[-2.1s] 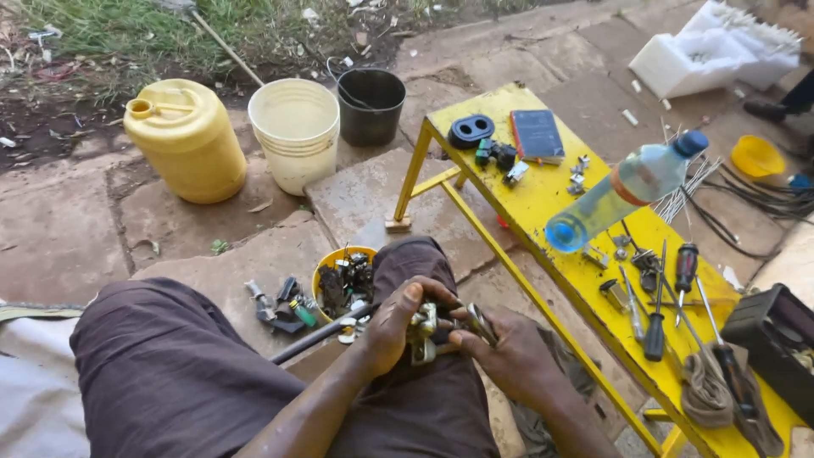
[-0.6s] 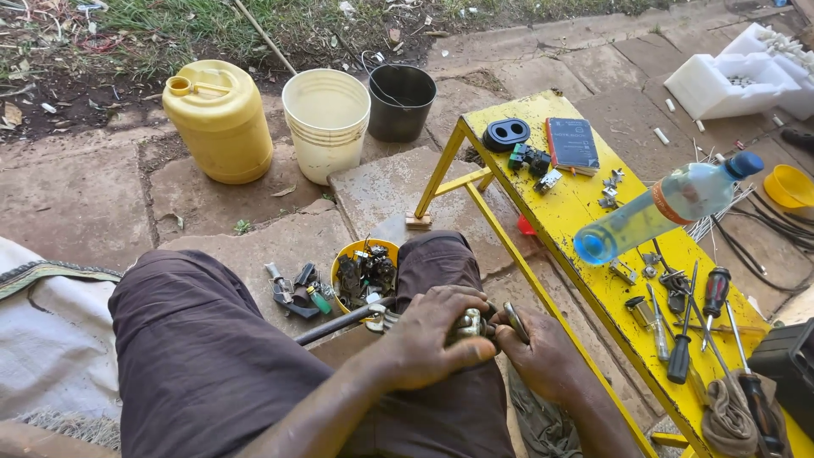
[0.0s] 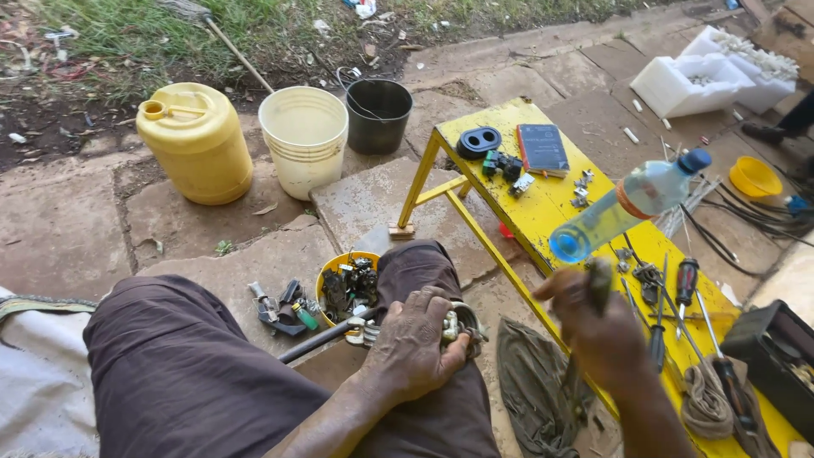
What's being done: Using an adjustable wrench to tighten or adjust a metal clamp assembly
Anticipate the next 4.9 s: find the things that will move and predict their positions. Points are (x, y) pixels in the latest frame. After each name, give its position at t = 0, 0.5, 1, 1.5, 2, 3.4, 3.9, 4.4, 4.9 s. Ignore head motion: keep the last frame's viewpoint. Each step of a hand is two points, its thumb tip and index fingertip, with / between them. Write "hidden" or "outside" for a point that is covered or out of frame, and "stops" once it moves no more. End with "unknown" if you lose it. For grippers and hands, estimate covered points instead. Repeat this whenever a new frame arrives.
steel adjustable wrench: (585, 333) (638, 288) (624, 271) (613, 265) (580, 240) (489, 367) (409, 379) (451, 376) (401, 322)
metal scaffold clamp with bolts: (450, 328) (446, 327) (440, 331) (442, 333) (445, 333) (342, 311) (303, 300) (286, 310) (269, 373)
left hand: (469, 339)/(452, 313) (453, 349)/(443, 305) (443, 341)/(441, 313) (449, 339)/(442, 327) (451, 337)/(445, 326) (343, 319)/(346, 297) (322, 309)/(308, 279) (292, 320)/(284, 293) (277, 378)/(268, 357)
right hand: (566, 278)/(543, 302) (768, 200)/(669, 241) (742, 193)/(648, 231) (712, 186)/(629, 228) (660, 144)/(593, 197) (523, 409)/(542, 418) (439, 426)/(433, 424) (489, 416)/(476, 423) (393, 389)/(388, 368)

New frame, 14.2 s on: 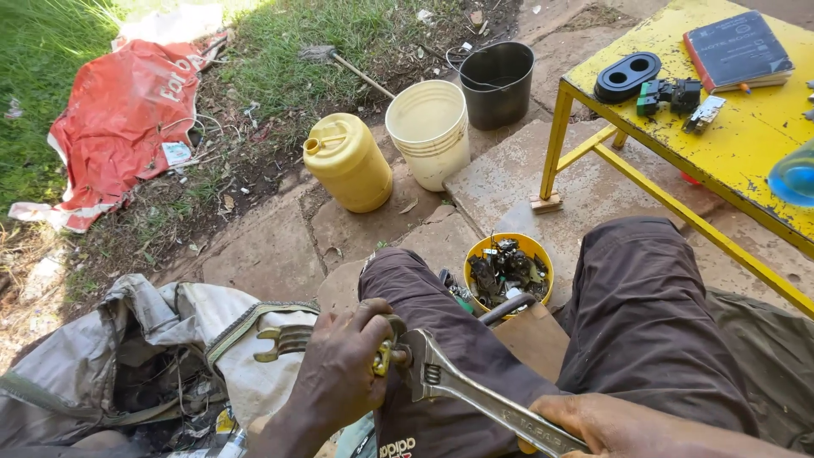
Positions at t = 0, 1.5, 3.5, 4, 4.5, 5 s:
steel adjustable wrench: (502, 408) (528, 390) hidden (550, 312) (547, 332) (523, 360)
metal scaffold clamp with bolts: (384, 350) (379, 355) (445, 354) (448, 359) (454, 356) (429, 351)
left hand: (400, 358)/(396, 330) (379, 353)/(371, 353) (445, 341)/(427, 339) (446, 343)/(433, 334) (448, 338)/(437, 341) (427, 332)/(420, 330)
right hand: (535, 430)/(527, 434) (585, 444)/(555, 425) unknown

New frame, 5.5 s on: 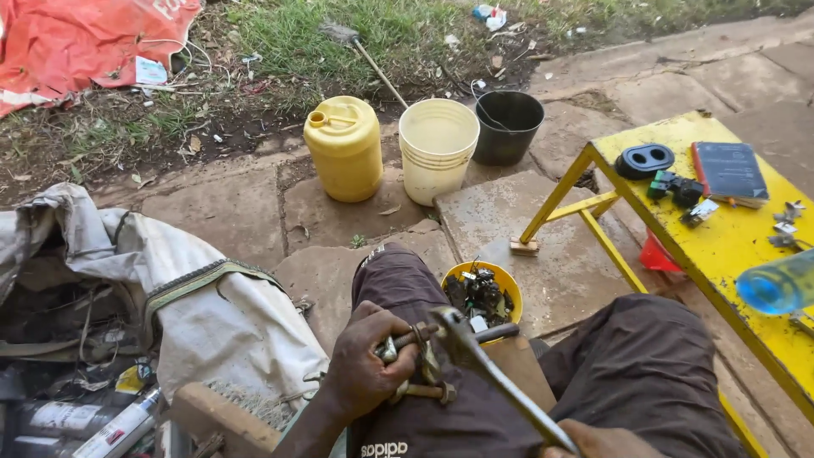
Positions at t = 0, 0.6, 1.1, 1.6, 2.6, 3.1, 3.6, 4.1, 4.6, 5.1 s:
steel adjustable wrench: (509, 388) (493, 346) (474, 340) (474, 343) (470, 352) (468, 351) (489, 344) (464, 365) (473, 359) (753, 365)
metal scaffold clamp with bolts: (410, 359) (416, 370) (426, 373) (420, 370) (416, 370) (412, 361) (397, 363) (407, 360) (408, 360) (371, 358)
left hand: (409, 348)/(408, 343) (428, 368)/(421, 359) (437, 385)/(432, 346) (424, 385)/(418, 337) (356, 391)/(356, 317) (448, 393)/(390, 379) (399, 366)/(373, 375) (395, 356)/(383, 382) (383, 375)/(386, 375) (340, 370)/(341, 365)
right hand: (545, 444)/(551, 448) (508, 396)/(496, 382) (464, 363)/(457, 367) (468, 363)/(463, 369) (469, 359)/(462, 364) (470, 361)/(462, 365) (467, 368)/(467, 363) (441, 412)/(444, 392) (456, 385)/(454, 379) (720, 407)/(732, 391)

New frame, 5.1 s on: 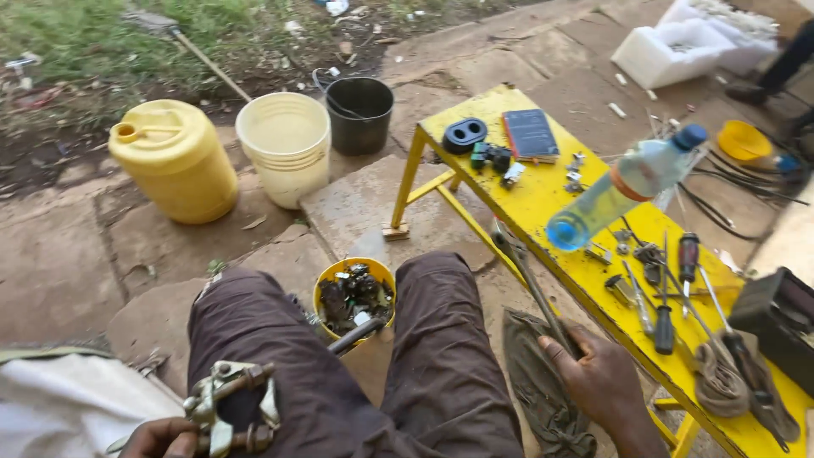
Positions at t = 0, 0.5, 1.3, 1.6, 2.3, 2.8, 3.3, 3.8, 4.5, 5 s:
steel adjustable wrench: (544, 305) (525, 252) (494, 261) stops
metal scaffold clamp with bolts: (232, 405) (234, 408) (240, 416) (244, 408) (233, 400) (224, 391) (231, 402) (237, 407) (244, 407) (245, 419)
right hand: (542, 341)/(551, 322) (509, 269)/(528, 263) (291, 438)/outside (296, 411)/outside (264, 414)/(311, 429) (250, 432)/(287, 405) (265, 402)/(289, 432) (282, 408)/outside outside/(286, 441) outside

